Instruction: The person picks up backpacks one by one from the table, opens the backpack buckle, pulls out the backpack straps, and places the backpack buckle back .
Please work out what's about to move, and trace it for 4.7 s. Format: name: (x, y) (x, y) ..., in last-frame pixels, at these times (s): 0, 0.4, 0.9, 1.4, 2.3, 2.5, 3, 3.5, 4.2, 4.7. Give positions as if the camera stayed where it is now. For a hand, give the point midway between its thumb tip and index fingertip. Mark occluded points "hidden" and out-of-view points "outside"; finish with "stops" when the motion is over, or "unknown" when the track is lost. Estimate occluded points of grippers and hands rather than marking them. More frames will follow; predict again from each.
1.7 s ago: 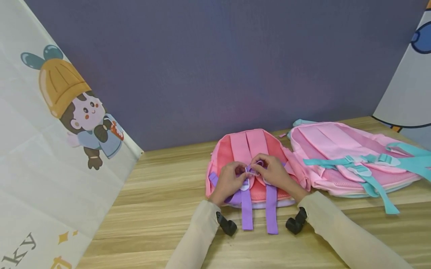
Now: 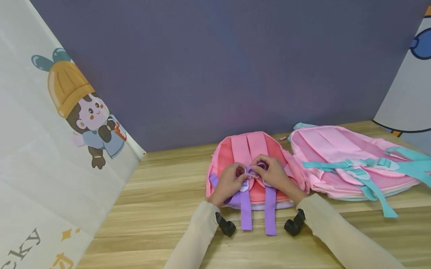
right hand: (254, 167) (250, 169) (252, 168) (253, 166) (256, 163) (257, 161) (263, 153) (269, 147) (282, 155) (290, 159)

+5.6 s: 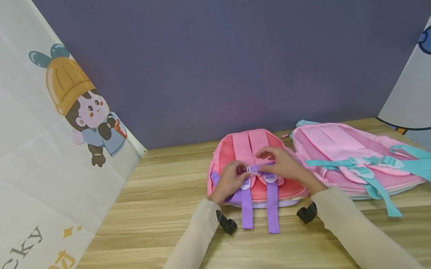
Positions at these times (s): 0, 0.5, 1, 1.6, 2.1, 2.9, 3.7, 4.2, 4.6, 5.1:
right hand: (261, 164) (254, 172) (253, 172) (253, 172) (254, 170) (256, 170) (255, 167) stops

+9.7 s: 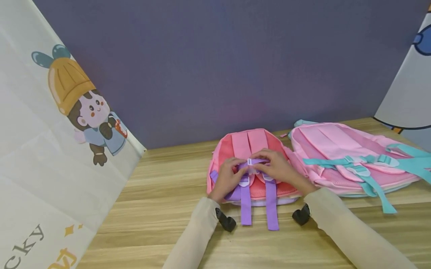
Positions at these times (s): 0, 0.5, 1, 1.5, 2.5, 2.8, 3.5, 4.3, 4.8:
right hand: (253, 163) (255, 161) (256, 160) (259, 156) (266, 152) (271, 149) (287, 153) (290, 161) (301, 145)

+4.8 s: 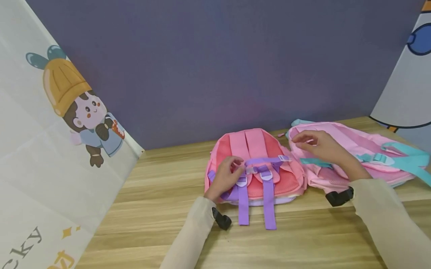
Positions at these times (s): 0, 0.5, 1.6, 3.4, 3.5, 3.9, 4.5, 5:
coral pink backpack with purple straps: (253, 167) (253, 167) (253, 167) (234, 168) (231, 169) (220, 167) (198, 172) (190, 172)
light pink backpack with teal straps: (346, 158) (346, 158) (346, 158) (326, 158) (322, 159) (307, 156) (284, 166) (273, 167)
left hand: (246, 165) (249, 161) (309, 160) (320, 186) (317, 186) (300, 182) (269, 193) (254, 192)
right hand: (298, 144) (327, 132) (382, 128) unknown

